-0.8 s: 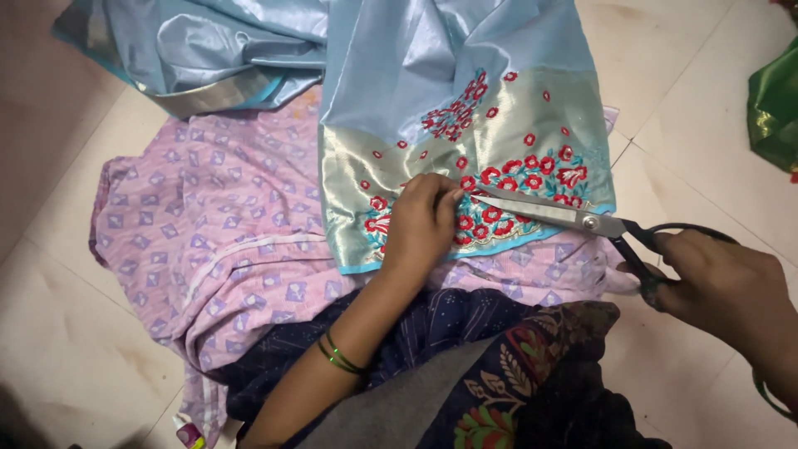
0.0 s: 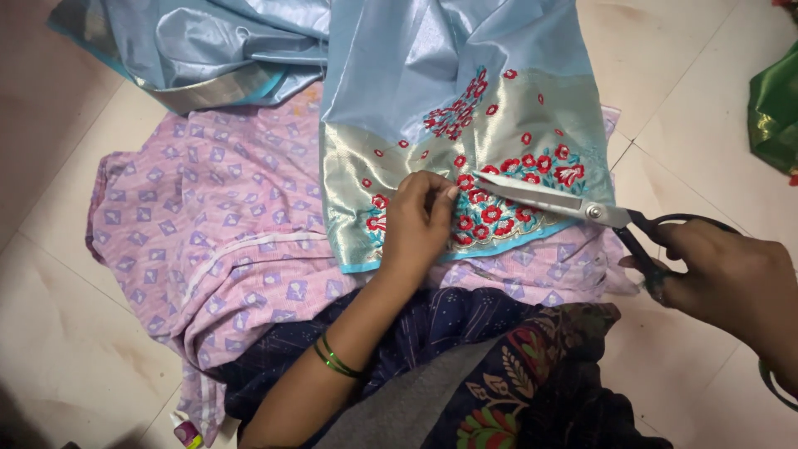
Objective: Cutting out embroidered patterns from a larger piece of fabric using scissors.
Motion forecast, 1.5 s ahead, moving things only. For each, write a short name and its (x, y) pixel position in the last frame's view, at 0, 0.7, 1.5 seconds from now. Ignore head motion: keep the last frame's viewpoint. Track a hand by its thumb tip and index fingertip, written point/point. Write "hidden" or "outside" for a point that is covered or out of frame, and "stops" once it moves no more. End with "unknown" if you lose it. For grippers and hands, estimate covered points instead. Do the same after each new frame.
large black-handled scissors: (601, 215) (603, 218) (613, 230)
left hand: (453, 190)/(447, 189) (450, 187)/(442, 190) (481, 184)/(476, 176)
right hand: (656, 273)/(654, 235) (649, 278)/(652, 242) (658, 293)/(665, 253)

